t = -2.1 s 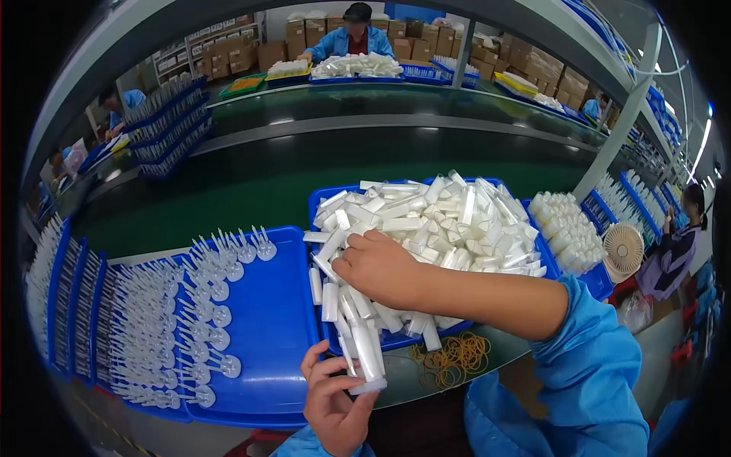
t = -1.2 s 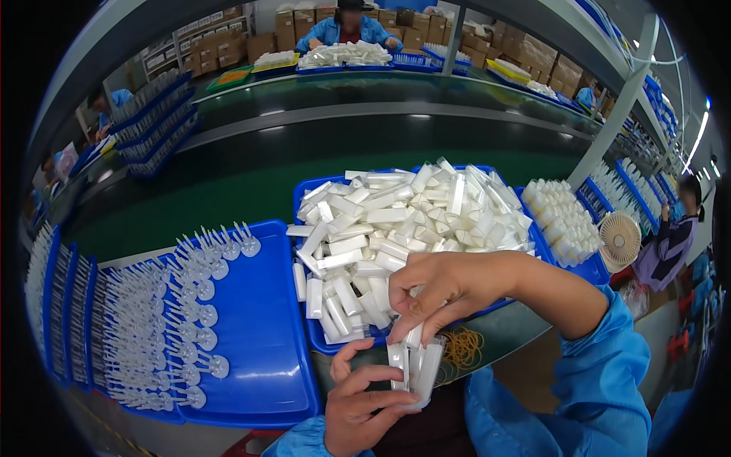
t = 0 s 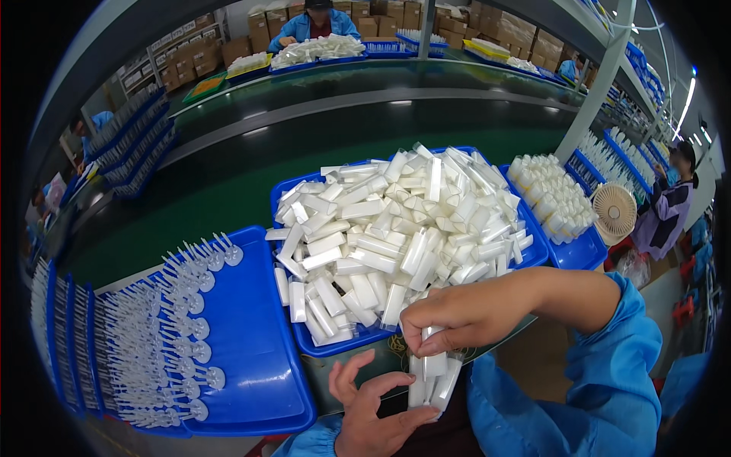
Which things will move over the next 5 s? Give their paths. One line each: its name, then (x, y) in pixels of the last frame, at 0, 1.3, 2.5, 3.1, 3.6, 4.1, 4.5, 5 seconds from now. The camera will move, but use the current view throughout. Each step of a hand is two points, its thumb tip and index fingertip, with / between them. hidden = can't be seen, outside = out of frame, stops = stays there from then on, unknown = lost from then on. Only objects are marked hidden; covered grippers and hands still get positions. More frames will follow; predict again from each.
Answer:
clear pronged holder with white tubes: (429, 391) (404, 418) (399, 389) (420, 408) (510, 313) (514, 301) (576, 249) (569, 224)
left hand: (430, 417)/(435, 409) (437, 434)/(426, 421) (427, 397)/(353, 330) (425, 409)/(392, 368) (323, 434)/(295, 405) (218, 411)/(198, 400) (196, 407)/(181, 396) (194, 409)/(186, 408)
right hand: (428, 356)/(424, 350) (427, 349)/(428, 339) outside (440, 423)/(417, 394) (511, 336)/(513, 321) (510, 316)/(512, 307) (577, 250)/(584, 237) (558, 227)/(569, 209)

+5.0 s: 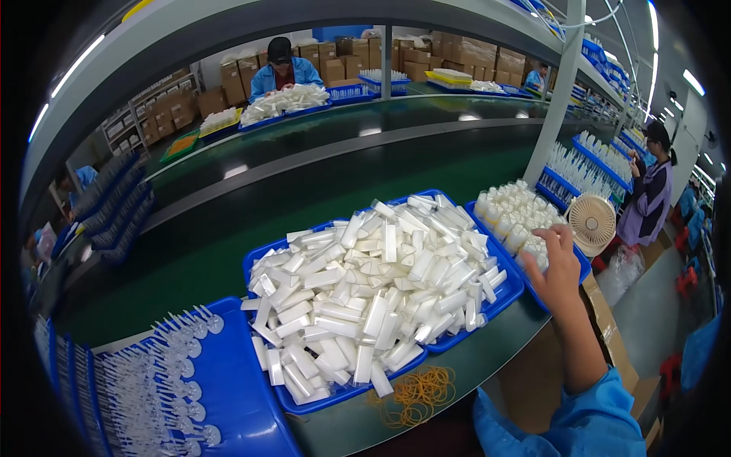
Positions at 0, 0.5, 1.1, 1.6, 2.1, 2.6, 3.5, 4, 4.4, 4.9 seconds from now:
clear pronged holder with white tubes: hidden (333, 445) (397, 440) (399, 439) (391, 448) (350, 437) (366, 434) (381, 436) (364, 444) (338, 439)
white triangular plastic tube: hidden hidden (427, 365) (421, 373) (422, 405) (359, 413) (390, 410) (406, 417) hidden hidden
white triangular plastic tube: hidden hidden hidden hidden hidden hidden (361, 365) (382, 384) (368, 435) (345, 420)
left hand: outside (334, 453)/(314, 440) (400, 450)/(397, 444) (401, 447)/(399, 439) (400, 453)/(392, 446) (366, 445)/(347, 442) (375, 445)/(372, 440) (384, 446)/(385, 446) (372, 451)/(354, 446) (350, 449)/(338, 444)
right hand: (524, 258)/(533, 237) (388, 278)/(388, 261) (418, 360)/(419, 342) (419, 373)/(408, 356) (419, 396)/(414, 393) (346, 367)/(327, 351) (351, 357)/(329, 336) (378, 378)/(343, 347) (368, 429)/(329, 406) (339, 315)/(326, 302)

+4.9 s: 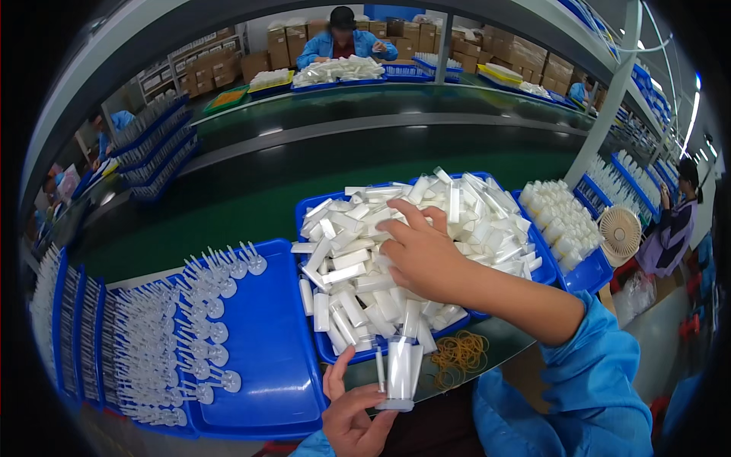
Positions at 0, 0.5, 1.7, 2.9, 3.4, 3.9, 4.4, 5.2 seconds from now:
clear pronged holder with white tubes: (397, 385) (420, 384) (413, 421) (416, 391) (432, 401) (452, 418) (458, 404) (443, 419)
white triangular plastic tube: hidden (411, 326) (417, 410) hidden hidden hidden hidden hidden
white triangular plastic tube: hidden hidden hidden (408, 344) (439, 378) (461, 399) (467, 384) hidden
left hand: (397, 402)/(386, 395) (412, 404)/(408, 397) (413, 423)/(396, 409) (413, 411)/(406, 403) (427, 427)/(423, 424) (449, 439)/(410, 398) (446, 433)/(395, 380) (455, 444)/(462, 403)
right hand: (399, 267)/(390, 254) (421, 338)/(409, 337) (436, 419)/(429, 417) (417, 348)/(408, 344) (455, 374)/(440, 381) (469, 406)/(442, 400) (473, 399)/(444, 385) (436, 450)/(420, 421)

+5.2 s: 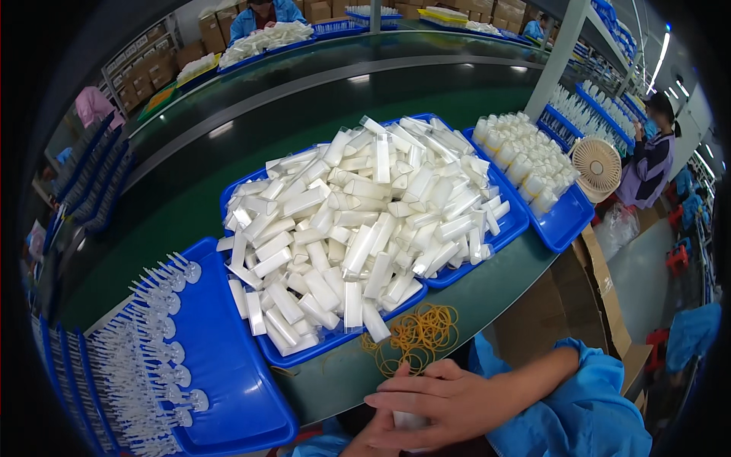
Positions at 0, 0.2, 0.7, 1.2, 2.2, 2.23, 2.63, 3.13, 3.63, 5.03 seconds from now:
clear pronged holder with white tubes: (409, 419) (401, 418) (386, 412) (343, 397) (366, 392) (357, 393) (389, 399) (489, 300) (547, 243) (557, 208)
yellow rubber band: hidden hidden hidden (405, 331) (370, 443) (390, 445) hidden hidden hidden hidden
left hand: (426, 446)/(434, 391) (425, 432)/(424, 397) (421, 425)/(410, 404) (391, 388)/(369, 373) (386, 393)/(301, 336) (385, 395)/(292, 333) (398, 396)/(334, 357) (225, 425)/(204, 408) (197, 411)/(186, 407) (234, 405)/(223, 396)
right hand: (406, 454)/(374, 432) (421, 439)/(386, 405) (417, 329)/(424, 320) (415, 328)/(420, 319) outside outside (405, 417)/(361, 381) (489, 308)/(492, 297) (563, 242)/(562, 236) (340, 219)/(338, 193)

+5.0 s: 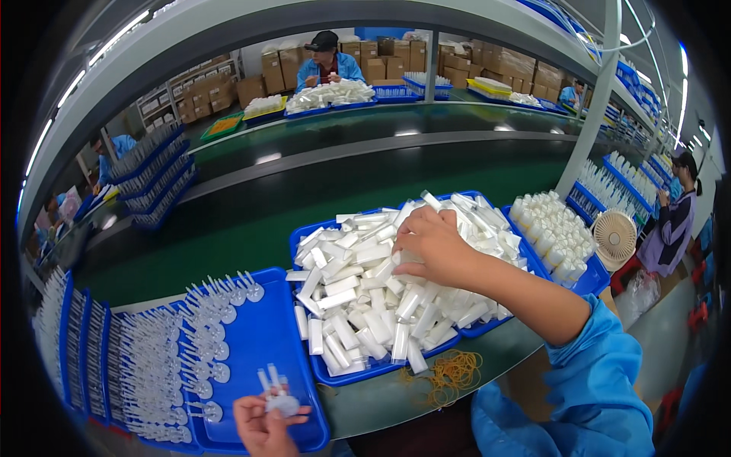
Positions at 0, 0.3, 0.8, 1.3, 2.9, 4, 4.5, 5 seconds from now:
clear pronged holder with white tubes: (279, 398) (361, 400) (420, 411) (420, 403) (387, 409) (397, 430) (352, 407) (391, 406)
white triangular plastic tube: hidden (421, 302) (432, 340) (436, 355) (398, 391) hidden hidden hidden
white triangular plastic tube: hidden hidden hidden hidden (392, 335) (395, 416) (353, 386) hidden
left hand: (274, 408)/(265, 399) (371, 412)/(353, 394) (425, 432)/(423, 416) (416, 422)/(427, 405) (397, 428)/(386, 418) (401, 433)/(375, 419) (364, 422)/(345, 417) (394, 427)/(390, 422)
right hand: (399, 272)/(400, 252) (410, 319)/(407, 298) (423, 326)/(403, 313) (433, 349)/(433, 341) (386, 330)/(381, 322) (385, 418)/(383, 408) (348, 281)/(331, 264) (395, 362)/(385, 350)

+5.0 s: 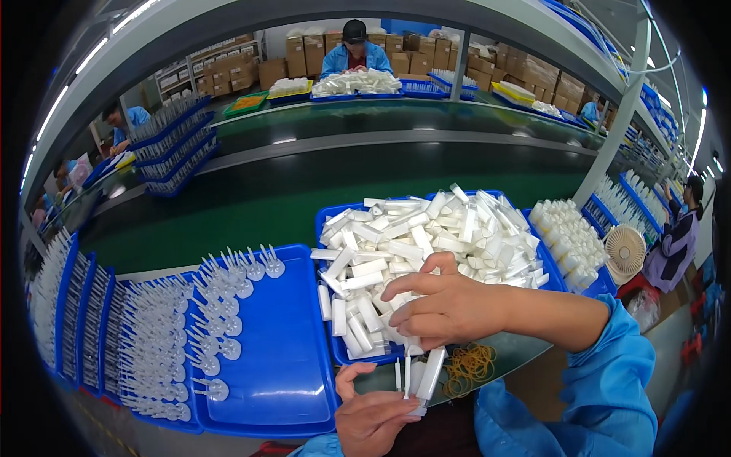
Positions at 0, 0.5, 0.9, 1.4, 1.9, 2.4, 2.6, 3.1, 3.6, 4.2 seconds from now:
clear pronged holder with white tubes: (416, 391) (426, 398) (439, 416) (406, 390) (408, 390) (433, 392) (434, 395) (451, 418) (418, 437) (388, 406)
white triangular plastic tube: (412, 339) (434, 345) (452, 392) (407, 371) hidden hidden hidden hidden hidden hidden
white triangular plastic tube: hidden hidden hidden hidden (403, 259) (431, 339) (444, 350) hidden hidden hidden
left hand: (417, 413)/(413, 407) (411, 409)/(415, 409) (426, 436)/(429, 436) (411, 411)/(392, 401) (419, 414)/(411, 405) (435, 417)/(433, 407) (439, 418)/(435, 409) (450, 437)/(408, 414) outside/(441, 437) (426, 409)/(410, 394)
right hand: (422, 346)/(416, 332) (441, 374)/(425, 353) (461, 410)/(436, 396) (403, 361)/(384, 329) (411, 266)/(392, 238) (420, 334)/(401, 318) (436, 340)/(438, 330) (451, 419)/(452, 409) (449, 399)/(447, 381) (448, 383)/(448, 378)

